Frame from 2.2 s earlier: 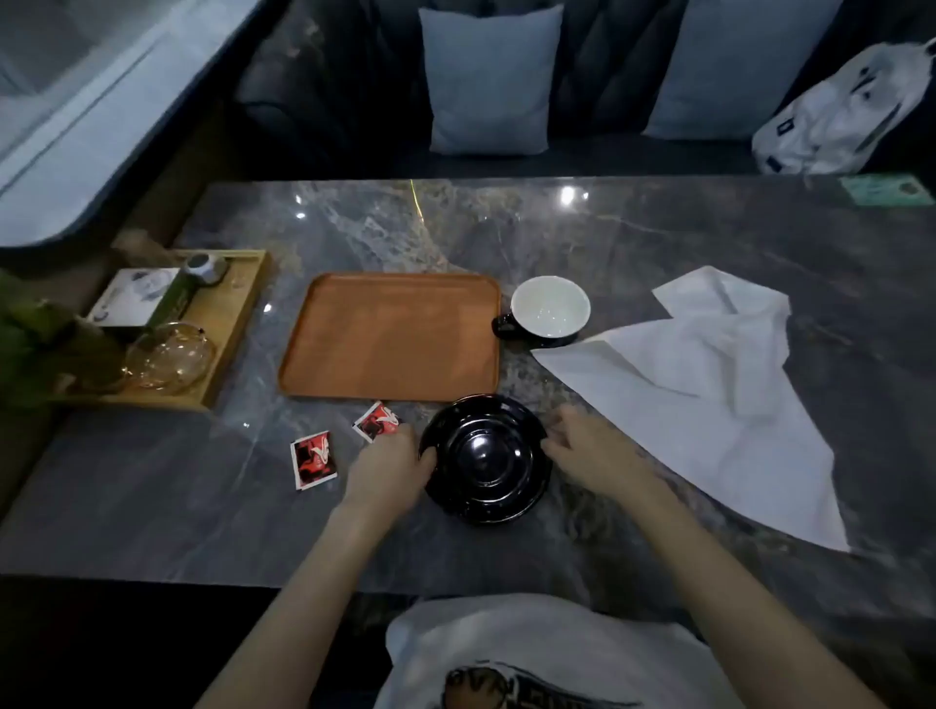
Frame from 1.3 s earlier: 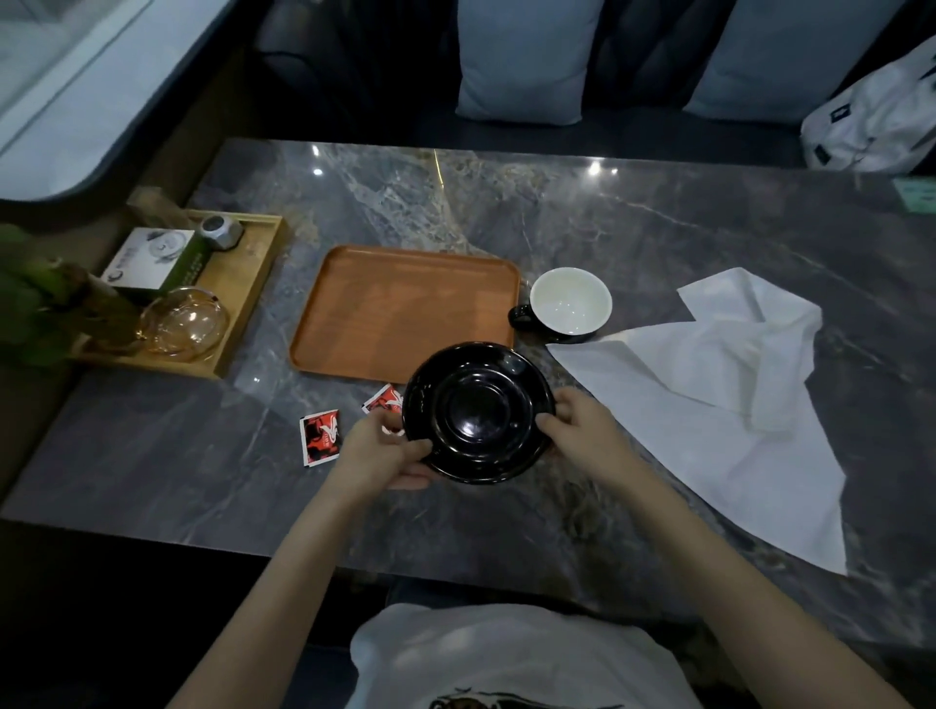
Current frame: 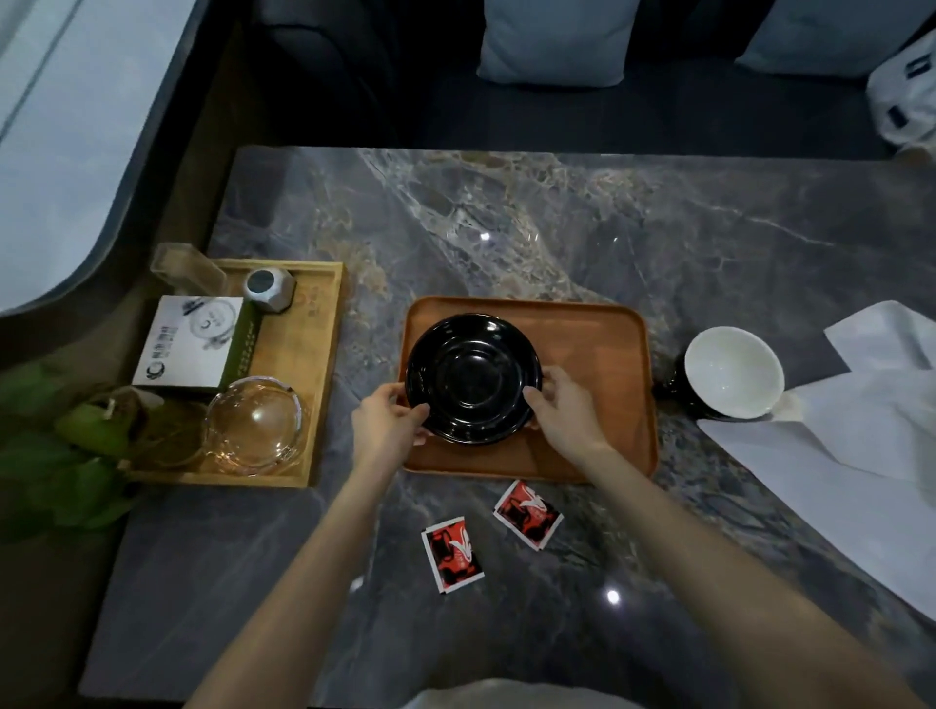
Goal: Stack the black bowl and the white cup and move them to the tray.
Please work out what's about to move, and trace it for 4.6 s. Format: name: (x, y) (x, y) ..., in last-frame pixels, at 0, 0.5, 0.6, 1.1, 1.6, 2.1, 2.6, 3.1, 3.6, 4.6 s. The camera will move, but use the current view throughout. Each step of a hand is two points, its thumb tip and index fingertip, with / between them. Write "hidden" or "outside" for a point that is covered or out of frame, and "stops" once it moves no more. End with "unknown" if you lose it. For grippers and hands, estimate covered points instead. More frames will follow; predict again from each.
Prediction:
cup with white interior: (728, 374) (728, 374) (728, 374) (728, 374) (728, 374) (729, 375) (726, 353) (570, 349) (470, 366) (462, 367)
left hand: (422, 403)/(404, 381) (418, 403)/(409, 405) (419, 406)/(408, 408) (421, 391)/(395, 407) (618, 393)/(601, 370) (640, 417)/(654, 390) (645, 369)/(648, 362) (495, 388)/(498, 366) (419, 404)/(416, 387) (418, 412)/(413, 396)
right hand: (532, 385)/(531, 374) (518, 381)/(518, 368) (518, 381)/(518, 368) (527, 390)/(528, 388) (761, 347)/(747, 330) (784, 378)/(751, 352) (787, 352)/(752, 332) (626, 337)/(593, 326) (514, 347)/(500, 352) (509, 341)/(494, 334)

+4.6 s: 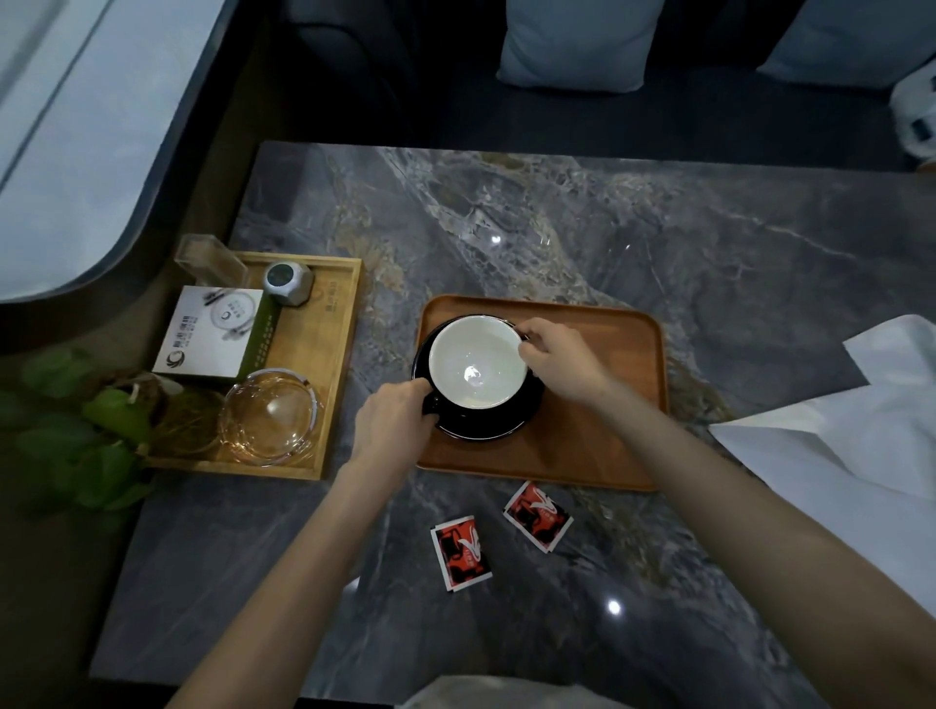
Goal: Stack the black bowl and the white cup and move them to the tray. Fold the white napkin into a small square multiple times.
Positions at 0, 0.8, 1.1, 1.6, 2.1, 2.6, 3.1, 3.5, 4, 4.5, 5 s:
white cloth napkin: (863, 453) (863, 453) (863, 453) (863, 453) (853, 472) (885, 513) (904, 535) (886, 535) (885, 528) (837, 490) (791, 466)
left hand: (432, 409)/(427, 393) (464, 365)/(432, 359) (622, 359)/(585, 361) (842, 493)/(836, 433) (827, 510)/(799, 458) (896, 449)/(880, 469) outside outside (825, 408)/(835, 400) (809, 400)/(780, 360) (787, 397)/(764, 356)
right hand: (525, 342)/(509, 334) (566, 354)/(564, 360) (730, 359)/(722, 357) (908, 488)/outside (904, 487)/(890, 456) (926, 492)/(893, 481) outside outside outside (830, 324)/(818, 329) (755, 305)/(753, 313)

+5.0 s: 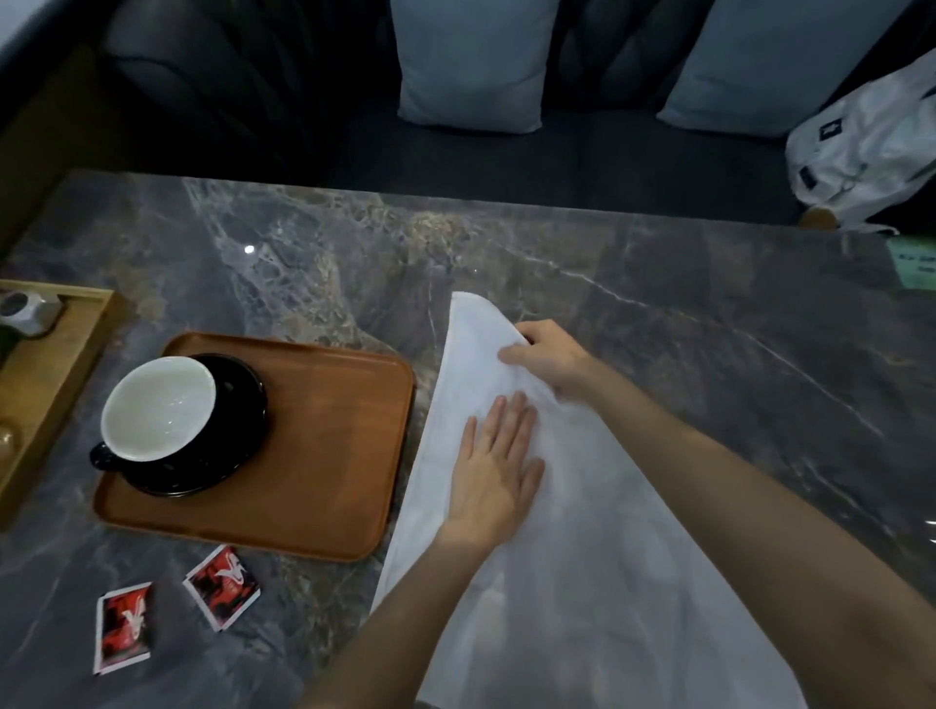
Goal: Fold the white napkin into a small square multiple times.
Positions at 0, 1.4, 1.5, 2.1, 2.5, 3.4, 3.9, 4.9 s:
white cloth napkin: (563, 534) (578, 538) (578, 538) (566, 539) (561, 533) (586, 530) (583, 542) (589, 533)
left hand: (535, 457)/(524, 410) (587, 420)/(553, 375) (579, 422)/(547, 376) (592, 432)/(567, 394) (606, 435)/(569, 401) (622, 454)/(592, 405) (662, 504)/(644, 450) (555, 586)/(545, 528)
right hand: (502, 355)/(504, 363) (607, 397)/(611, 409) (631, 385)/(634, 395) (615, 448)/(596, 443) (649, 420)/(649, 415) (797, 425)/(759, 432) (807, 515)/(796, 521) (675, 623)/(707, 573)

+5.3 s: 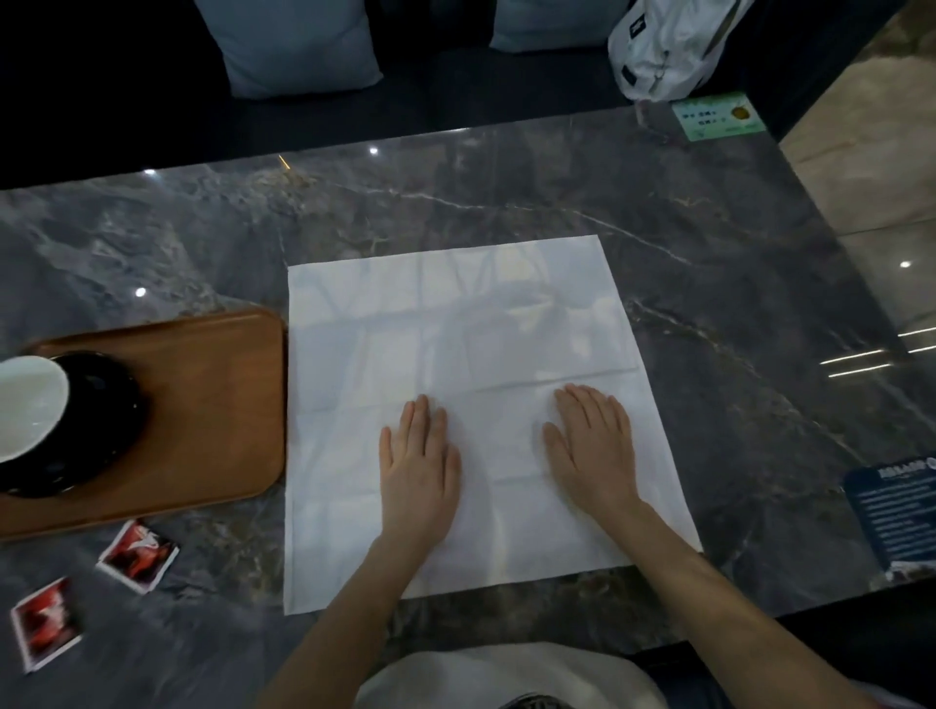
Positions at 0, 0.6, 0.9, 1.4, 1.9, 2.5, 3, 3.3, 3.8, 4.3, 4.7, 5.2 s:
white cloth napkin: (471, 409) (471, 409) (469, 401) (473, 411) (483, 465) (486, 487) (484, 500) (484, 500) (487, 500) (488, 505) stops
left hand: (450, 444)/(440, 414) (433, 277)/(433, 262) (419, 280)/(425, 249) (407, 278)/(410, 276) (422, 389)/(422, 390) (383, 575)/(424, 555) (425, 609)/(427, 596) (435, 599)/(438, 601) (429, 600)/(445, 597) (440, 602)/(449, 596) (354, 607)/(361, 598) (335, 595)/(335, 593)
right hand: (551, 422)/(559, 397) (487, 263)/(467, 254) (494, 266)/(483, 239) (507, 270)/(500, 269) (559, 372)/(545, 373) (570, 541)/(552, 548) (553, 574)/(552, 573) (555, 568)/(558, 586) (553, 581)/(559, 591) (488, 567)/(482, 546) (472, 552)/(471, 498) (471, 551)/(470, 498)

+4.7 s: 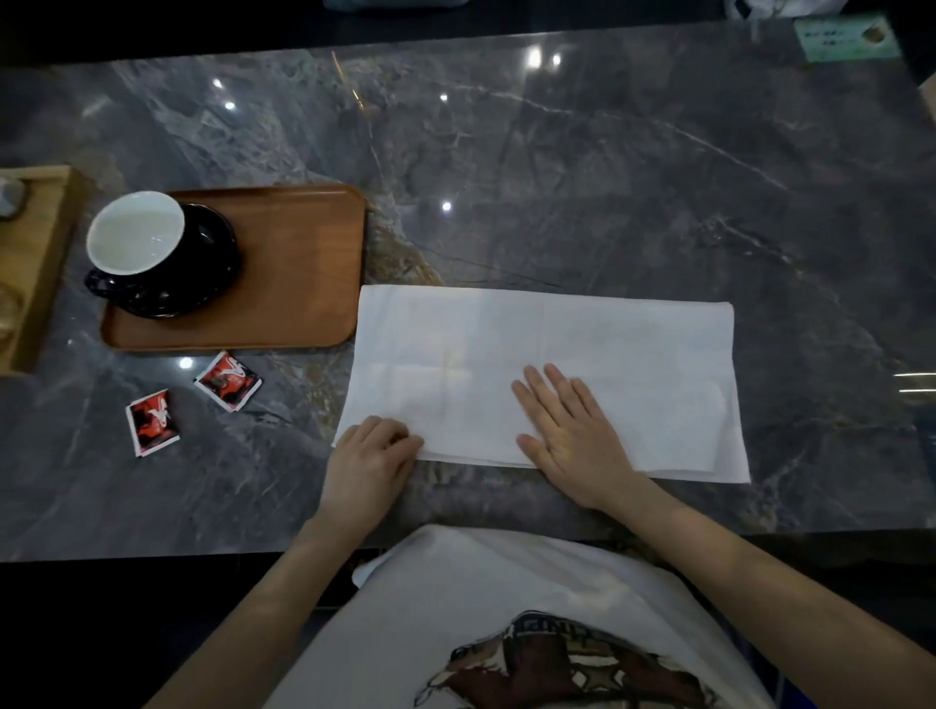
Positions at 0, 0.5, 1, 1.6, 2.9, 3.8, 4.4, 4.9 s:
white cloth napkin: (544, 380) (544, 378) (539, 327) (539, 327) (543, 328) (548, 332) (550, 324) (550, 324)
left hand: (409, 450)/(414, 450) (395, 434)/(393, 438) (518, 345)/(505, 311) (588, 370)/(580, 323) (590, 399)/(568, 351) (573, 399)/(556, 332) (523, 398)/(518, 347) (454, 375)/(432, 331)
right hand: (522, 423)/(524, 384) (521, 423)/(523, 384) (525, 379)/(518, 330) (656, 395)/(642, 361) (730, 381)/(721, 380) (743, 402)/(735, 399) (623, 355)/(639, 312) (622, 340)/(635, 309)

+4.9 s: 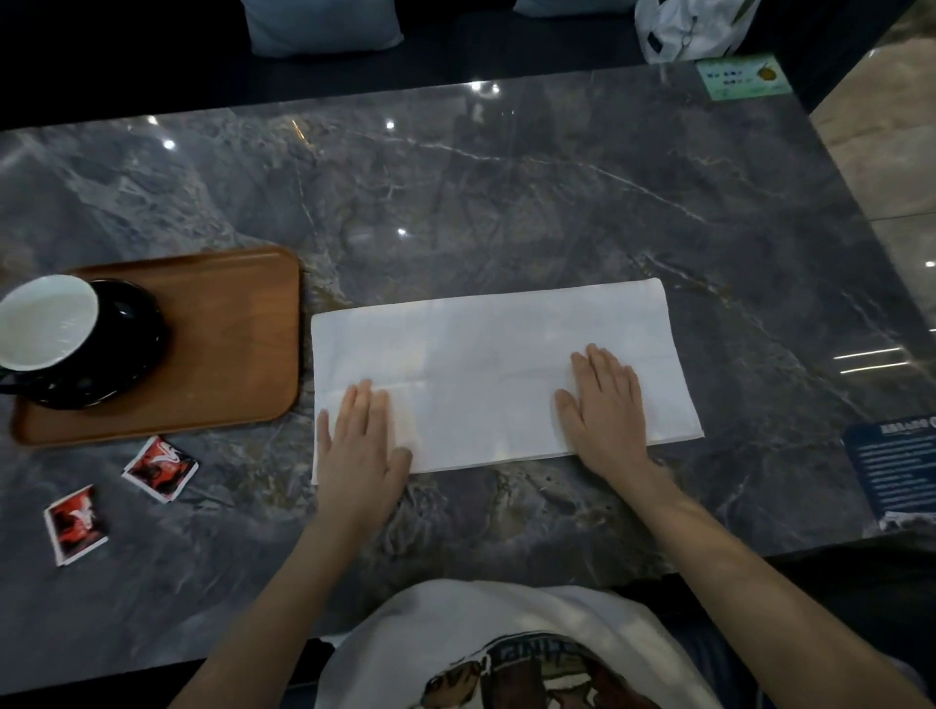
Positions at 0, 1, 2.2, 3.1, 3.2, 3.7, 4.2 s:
white cloth napkin: (500, 379) (500, 379) (500, 379) (500, 379) (490, 381) (477, 381) (414, 378)
left hand: (401, 441)/(378, 392) (425, 341)/(405, 299) (510, 348)/(494, 306) (515, 381)/(499, 334) (515, 389)/(500, 341) (500, 363)/(491, 335) (459, 374)/(424, 316)
right hand: (566, 387)/(578, 350) (495, 345)/(500, 303) (587, 319)/(606, 285) (631, 361)/(682, 337) (628, 360)/(673, 337) (608, 311)/(607, 288) (422, 311)/(433, 263)

